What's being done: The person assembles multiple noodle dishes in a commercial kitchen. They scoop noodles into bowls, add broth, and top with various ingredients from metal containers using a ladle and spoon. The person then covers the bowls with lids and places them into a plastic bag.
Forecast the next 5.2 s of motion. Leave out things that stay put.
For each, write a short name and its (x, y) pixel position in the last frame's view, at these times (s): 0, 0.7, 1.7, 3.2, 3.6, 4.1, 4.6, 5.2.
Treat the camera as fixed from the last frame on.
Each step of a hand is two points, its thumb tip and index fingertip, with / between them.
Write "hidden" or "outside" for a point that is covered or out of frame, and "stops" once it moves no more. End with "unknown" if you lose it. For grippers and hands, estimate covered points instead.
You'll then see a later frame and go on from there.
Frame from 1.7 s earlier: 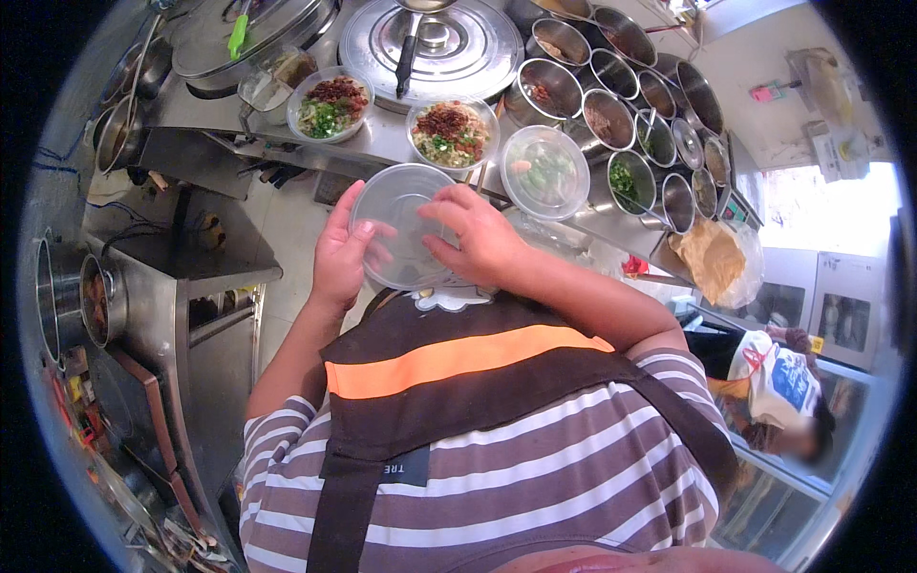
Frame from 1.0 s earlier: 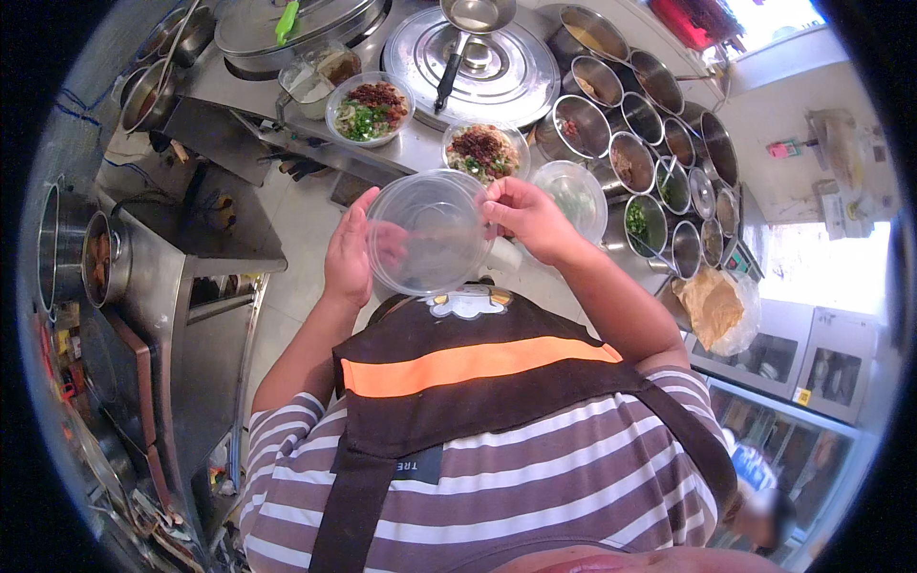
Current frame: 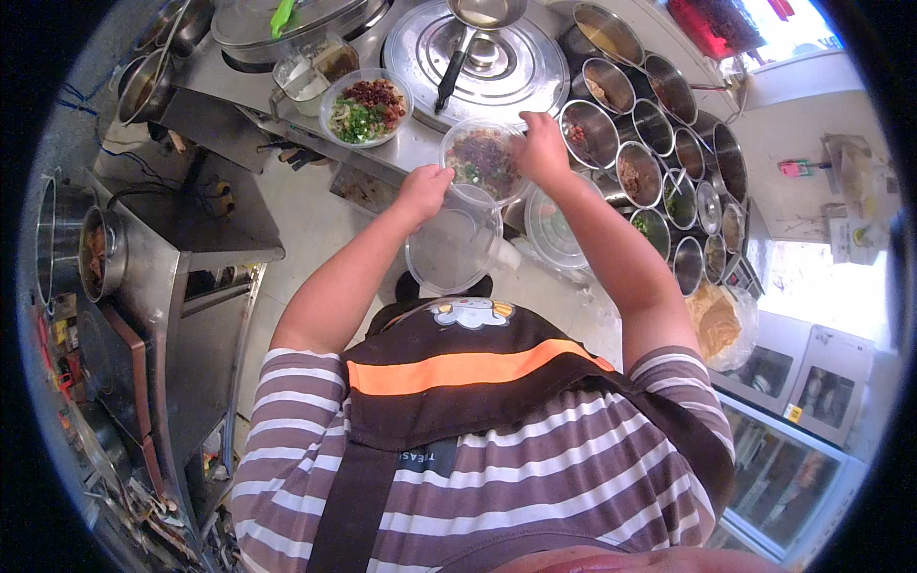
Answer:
clear plastic lid: (450, 246) (453, 234) (368, 110) (361, 122) (357, 122) (365, 120) (493, 137) (592, 219)
clear bowl of noodles with toppings: (365, 110) (365, 110) (365, 110) (365, 110) (365, 110) (365, 122) (488, 141) (586, 220)
left hand: (451, 171)/(446, 188) (458, 172)/(456, 190) (337, 112)/(331, 112) (337, 129)/(337, 137) (337, 131)/(339, 143) (326, 138)/(330, 137) (415, 129)/(424, 127) (545, 197)/(543, 202)
right hand: (507, 141)/(515, 121) (461, 192)/(451, 147) (408, 95)/(420, 81) (373, 111)/(368, 85) (349, 156)/(339, 110) (382, 103)/(397, 91) (548, 113)/(533, 116) (622, 212)/(614, 209)

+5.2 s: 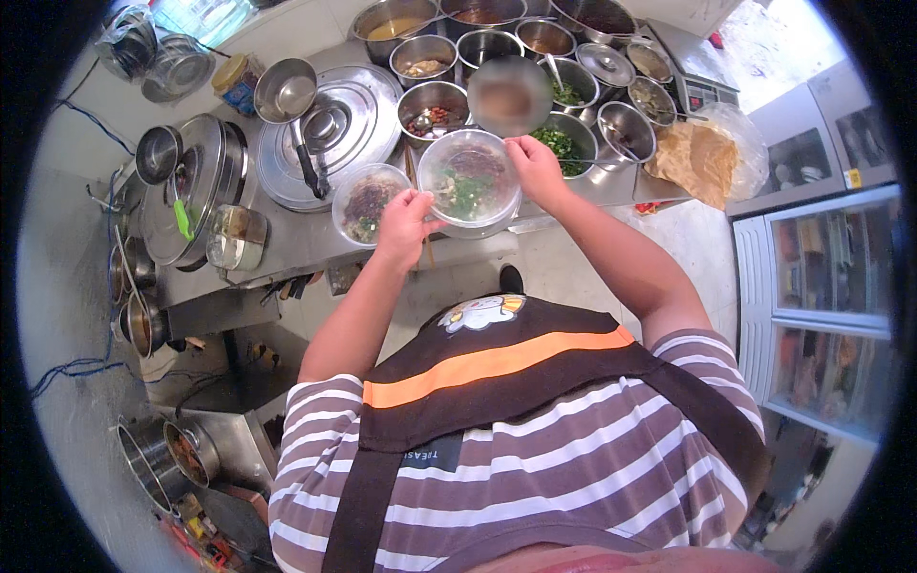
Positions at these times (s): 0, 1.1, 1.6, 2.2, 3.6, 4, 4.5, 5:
clear plastic lid: (372, 203) (364, 203) (408, 155) (464, 154) (582, 172) (582, 172) hidden hidden
clear bowl of noodles with toppings: (372, 206) (365, 205) (408, 159) (462, 163) (554, 177) (554, 177) hidden hidden
left hand: (429, 193)/(432, 196) (349, 231)/(352, 233) (355, 188)/(362, 190) (391, 202)/(387, 195) (640, 303)/(629, 277) (643, 284)/(624, 278) (612, 274)/(595, 270) (598, 271)/(583, 267)
right hand: (509, 142)/(504, 145) (569, 188)/(567, 199) (500, 120)/(482, 129) (490, 140)/(478, 118) (621, 261)/(615, 257) (656, 262)/(651, 256) (642, 227)/(627, 207) (646, 190)/(638, 168)

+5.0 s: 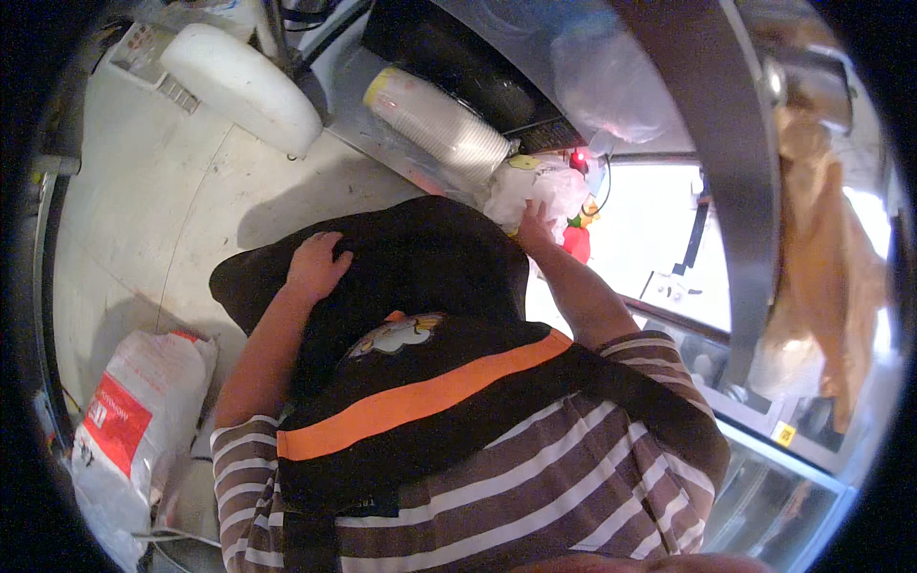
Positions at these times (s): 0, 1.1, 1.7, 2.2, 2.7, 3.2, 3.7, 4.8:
plastic sleeve of stacked paper bowls: (437, 126) (437, 126) (426, 84) (444, 85) (434, 93) (433, 94) (460, 100) (436, 120)
left hand: (345, 257)/(335, 235) (346, 198)/(337, 185) (352, 193)/(342, 180) (465, 143)/(466, 108) (446, 140)/(445, 135) (443, 153)/(442, 146) (441, 157)/(457, 103) (469, 170)/(490, 128)
right hand: (509, 231)/(525, 201) (548, 125)/(552, 117) (521, 113)/(517, 117) (565, 144)/(553, 141) (579, 179)/(592, 169) (530, 167)/(535, 164) (567, 181)/(562, 177) (511, 148)/(513, 132)

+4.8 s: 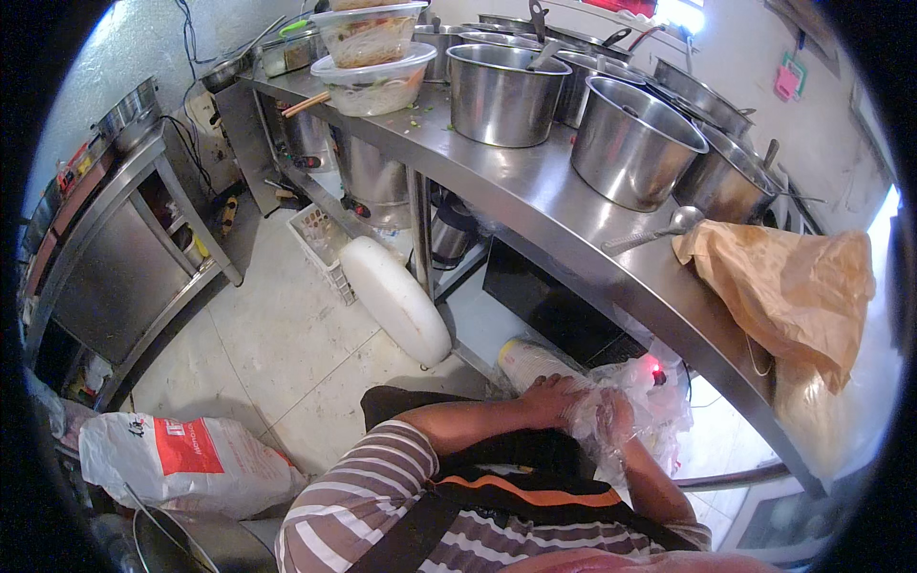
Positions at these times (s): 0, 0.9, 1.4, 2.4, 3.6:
plastic sleeve of stacked paper bowls: (545, 378) (552, 380) (551, 379) (573, 388) (551, 358)
left hand: (566, 422)/(587, 389) (561, 421)/(588, 392) (570, 422)/(589, 407) (571, 417)/(585, 402) (525, 341)/(524, 330)
right hand: (600, 406)/(604, 393) (594, 402)/(596, 394) (601, 415)/(600, 408) (598, 440)/(600, 416) (685, 465)/(669, 424)

